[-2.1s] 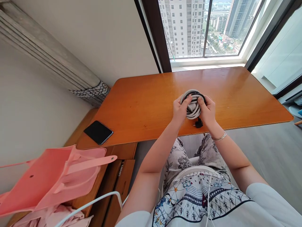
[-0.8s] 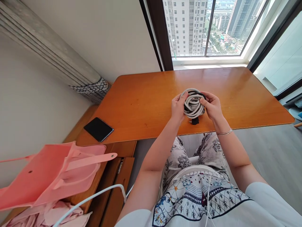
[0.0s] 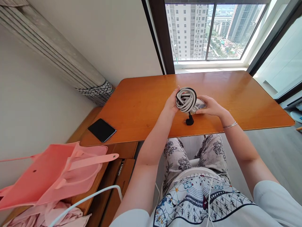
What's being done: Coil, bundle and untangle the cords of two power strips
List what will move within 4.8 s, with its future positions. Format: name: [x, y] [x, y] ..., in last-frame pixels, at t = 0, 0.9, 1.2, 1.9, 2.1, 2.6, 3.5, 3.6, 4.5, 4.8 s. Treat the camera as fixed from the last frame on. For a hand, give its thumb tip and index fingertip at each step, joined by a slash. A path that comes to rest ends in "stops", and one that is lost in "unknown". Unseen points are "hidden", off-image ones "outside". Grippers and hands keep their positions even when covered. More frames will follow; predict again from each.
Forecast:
white power strip with grey cord: [194, 105] [181, 101] [178, 102] [169, 108] [168, 110] [170, 111] [136, 100] stops
yellow power strip with black cord: [189, 110] [174, 102] [171, 105] [160, 111] [160, 110] [156, 121] [130, 95] [131, 94] [123, 107] [123, 107]
right hand: [195, 114]/[193, 100] [183, 97]/[181, 95] unknown

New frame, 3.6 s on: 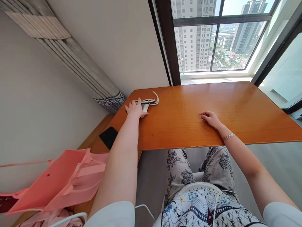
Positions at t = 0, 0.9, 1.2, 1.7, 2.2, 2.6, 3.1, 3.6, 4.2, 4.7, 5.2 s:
white power strip with grey cord: [144, 108] [143, 110] [143, 110] [143, 110] [143, 110] [143, 110] [143, 110] [145, 106] [145, 110] [145, 109] [158, 110]
yellow power strip with black cord: [140, 104] [133, 116] [133, 116] [133, 116] [133, 116] [133, 116] [133, 116] [129, 118] [132, 109] [132, 109] [137, 116]
left hand: [149, 113]/[139, 98] [195, 118]/[194, 114] [195, 118]/[195, 115] [195, 118]/[194, 115] [194, 119]/[194, 115] [194, 119]/[194, 116] [191, 116]/[192, 111] [146, 105]/[144, 99] [143, 105]/[142, 101] [144, 104]/[143, 101] [158, 99]/[159, 97]

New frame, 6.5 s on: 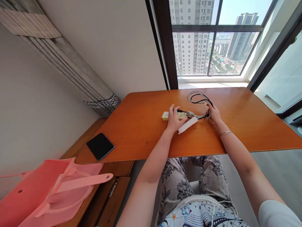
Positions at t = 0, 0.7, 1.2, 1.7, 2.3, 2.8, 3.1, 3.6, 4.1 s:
white power strip with grey cord: [188, 125] [192, 123] [189, 119] [187, 117] [177, 110] [168, 111] [159, 110] [155, 110] [158, 110]
left hand: [185, 117]/[179, 108] [193, 129]/[196, 119] [187, 123]/[191, 118] [185, 119]/[187, 119] [175, 113]/[176, 114] [163, 108]/[160, 112] [153, 109]/[151, 114] [150, 110]/[148, 113] [157, 114]/[159, 113]
right hand: [207, 102]/[207, 105] [210, 105]/[212, 106] [209, 105]/[212, 105] [213, 103]/[212, 107] [208, 107]/[208, 107] [208, 105]/[209, 109] [215, 103]/[212, 108] [211, 104]/[210, 108] [208, 107]/[208, 108]

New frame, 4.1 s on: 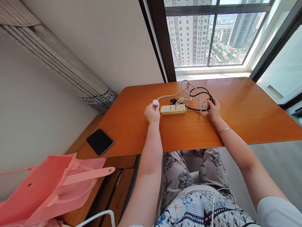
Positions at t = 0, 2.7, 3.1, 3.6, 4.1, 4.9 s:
yellow power strip with black cord: [173, 109] [184, 114] [186, 114] [186, 114] [185, 119] [246, 75]
left hand: [155, 108]/[157, 107] [164, 102]/[161, 98] [191, 118]/[192, 112] [182, 107]/[182, 107] [170, 102]/[175, 107] [185, 110]/[185, 102]
right hand: [207, 99]/[207, 101] [216, 94]/[211, 96] [213, 99]/[220, 91] [190, 120]/[189, 108] [195, 120]/[194, 113] [243, 91]/[235, 90]

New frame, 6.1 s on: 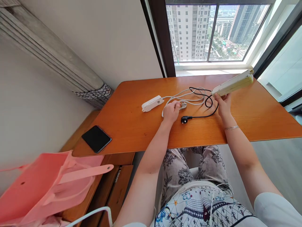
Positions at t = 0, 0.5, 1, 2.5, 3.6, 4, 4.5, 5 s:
yellow power strip with black cord: [233, 83] [232, 83] [236, 84] [230, 89] [229, 92] [222, 92] [223, 91] [215, 94]
left hand: [178, 102]/[180, 106] [157, 96]/[162, 103] [182, 105]/[182, 104] [174, 23]/[172, 32] [162, 80]/[163, 78] [196, 105]/[196, 104] [204, 110]/[203, 109] [195, 79]/[192, 79]
right hand: [214, 94]/[222, 87] [215, 93]/[221, 87] [219, 93]/[220, 89] [219, 95]/[219, 90] [226, 91]/[219, 93] [218, 97]/[214, 94] [222, 97]/[215, 94] [218, 100]/[211, 97]

